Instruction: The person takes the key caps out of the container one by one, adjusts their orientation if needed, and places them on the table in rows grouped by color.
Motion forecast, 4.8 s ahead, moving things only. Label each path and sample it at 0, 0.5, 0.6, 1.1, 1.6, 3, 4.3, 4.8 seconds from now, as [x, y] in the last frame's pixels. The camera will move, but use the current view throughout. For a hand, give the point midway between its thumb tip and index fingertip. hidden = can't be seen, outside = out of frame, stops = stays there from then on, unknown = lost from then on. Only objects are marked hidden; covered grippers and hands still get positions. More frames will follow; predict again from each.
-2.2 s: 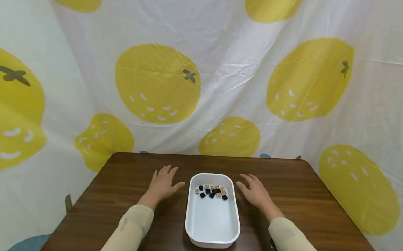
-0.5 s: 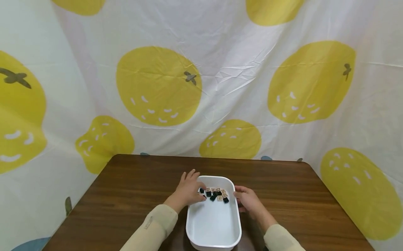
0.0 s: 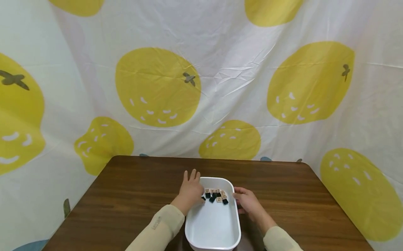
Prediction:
black key cap: [203, 199] [204, 199] [204, 199] [204, 199] [205, 194] [209, 185] [180, 171] [169, 189]
left hand: [205, 195] [205, 195] [205, 196] [205, 196] [207, 192] [208, 182] [187, 169] [173, 186]

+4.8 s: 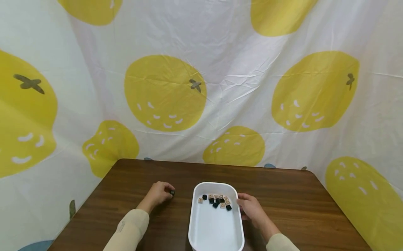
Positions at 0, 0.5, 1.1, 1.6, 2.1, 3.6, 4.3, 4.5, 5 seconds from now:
black key cap: [173, 192] [173, 200] stops
black key cap: [215, 205] [215, 205] [215, 205] [215, 205] [215, 205] [215, 205] [217, 206] [217, 202] [216, 195]
left hand: [177, 190] [177, 197] [178, 197] [177, 194] [187, 179] [217, 201] [218, 203] [217, 198] [217, 193]

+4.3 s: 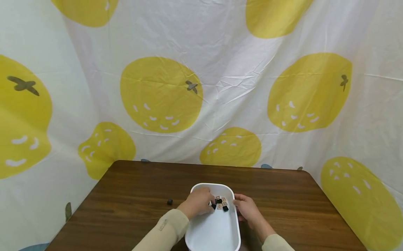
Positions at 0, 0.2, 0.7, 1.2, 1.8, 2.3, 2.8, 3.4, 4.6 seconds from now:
black key cap: [213, 206] [214, 202] [212, 195] [209, 194] [206, 190] [205, 188] [206, 190] [204, 189] [211, 240]
left hand: [215, 204] [214, 199] [214, 193] [210, 191] [208, 188] [205, 185] [206, 187] [205, 185] [215, 210]

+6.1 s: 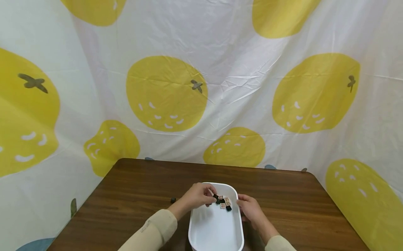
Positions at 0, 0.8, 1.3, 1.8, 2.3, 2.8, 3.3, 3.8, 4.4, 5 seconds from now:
black key cap: [215, 197] hidden hidden [171, 187] [166, 198] [169, 199] stops
left hand: [217, 195] [213, 186] [198, 179] [175, 184] [171, 194] [173, 195] [174, 194] [179, 185] [196, 181] [199, 184]

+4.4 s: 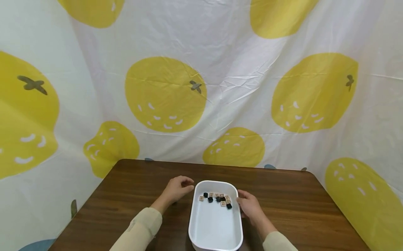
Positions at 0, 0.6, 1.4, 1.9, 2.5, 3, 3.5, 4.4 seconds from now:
black key cap: [210, 199] [210, 199] [210, 199] [210, 199] [209, 199] [210, 198] [212, 188] [210, 185]
left hand: [196, 181] [199, 184] [207, 190] [210, 195] [211, 196] [212, 194] [213, 186] [212, 183]

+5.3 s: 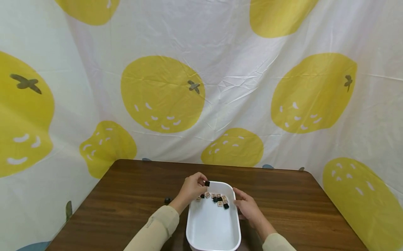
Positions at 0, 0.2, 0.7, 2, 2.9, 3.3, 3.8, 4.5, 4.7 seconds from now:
black key cap: [207, 183] [209, 185] [215, 205] [214, 190] [201, 183] [186, 182] [168, 182] [162, 198] [162, 198]
left hand: [209, 181] [210, 179] [212, 187] [216, 188] [205, 178] [193, 174] [174, 180] [167, 195] [167, 195]

